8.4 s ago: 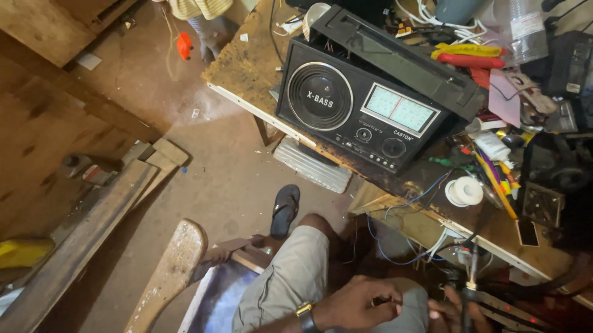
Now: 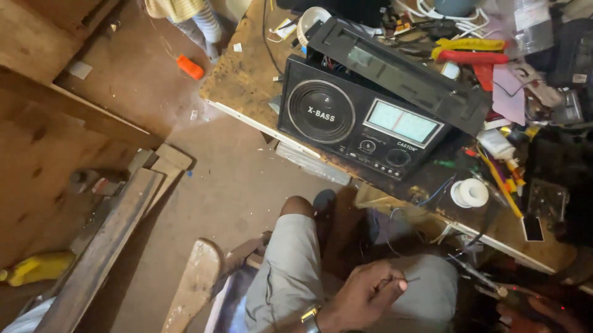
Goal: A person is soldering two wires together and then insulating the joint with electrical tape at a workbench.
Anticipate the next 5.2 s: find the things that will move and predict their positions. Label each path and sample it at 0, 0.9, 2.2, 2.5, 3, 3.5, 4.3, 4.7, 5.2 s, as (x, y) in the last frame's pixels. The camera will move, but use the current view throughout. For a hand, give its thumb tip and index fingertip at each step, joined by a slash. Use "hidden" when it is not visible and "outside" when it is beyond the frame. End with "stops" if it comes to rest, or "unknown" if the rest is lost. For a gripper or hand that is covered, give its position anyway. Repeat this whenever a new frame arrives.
black-handled soldering iron: (510, 296) (489, 307) outside outside outside (484, 328) (488, 325) stops
short thin dark wire: (409, 281) hidden (449, 254) stops
left hand: (404, 283)/(400, 289) (433, 258)/(439, 264) (442, 262)/(447, 262) (440, 262)/(442, 261) (439, 263)/(442, 263) (440, 261)/(442, 262) (435, 260)/(440, 263) (438, 260)/(443, 263) (441, 258)/(445, 264)
right hand: (590, 297)/(566, 278) (505, 320)/(501, 313) outside outside outside/(480, 332) (477, 332)/(486, 325) (482, 332)/(491, 324) stops

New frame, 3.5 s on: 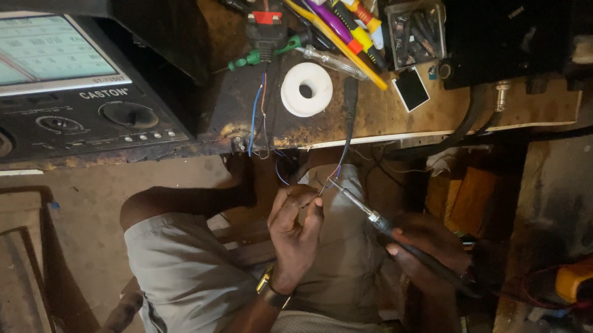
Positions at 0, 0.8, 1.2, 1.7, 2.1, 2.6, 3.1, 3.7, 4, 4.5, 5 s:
right hand: (391, 245)/(396, 234) (393, 247)/(399, 233) (393, 249)/(398, 235) (392, 247)/(398, 236) (390, 244)/(401, 245) (400, 250)/(405, 236) stops

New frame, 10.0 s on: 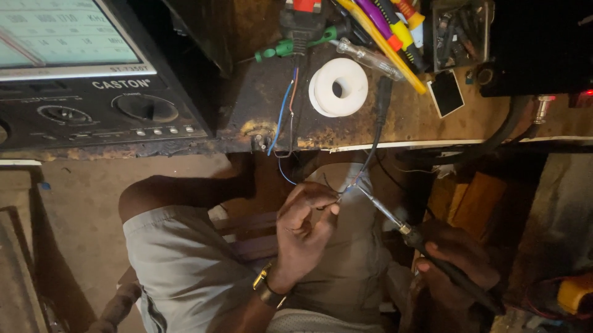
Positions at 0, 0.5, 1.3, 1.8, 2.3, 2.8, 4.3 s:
left hand: (335, 205)/(338, 205) (344, 196)/(348, 197) (347, 197)/(347, 196) (343, 195)/(346, 197) (338, 192)/(346, 197) (342, 195)/(346, 201) (346, 196)/(347, 201)

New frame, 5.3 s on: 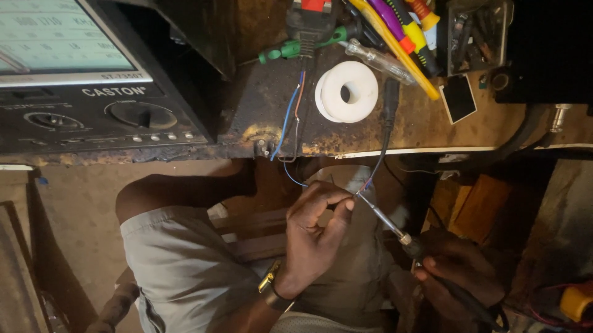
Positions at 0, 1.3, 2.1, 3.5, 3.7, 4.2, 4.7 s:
right hand: (420, 273)/(426, 261) (426, 272)/(435, 261) (423, 266)/(426, 266) (428, 274)/(434, 263) (429, 275)/(436, 264) (436, 277)/(440, 266) (433, 274)/(442, 263)

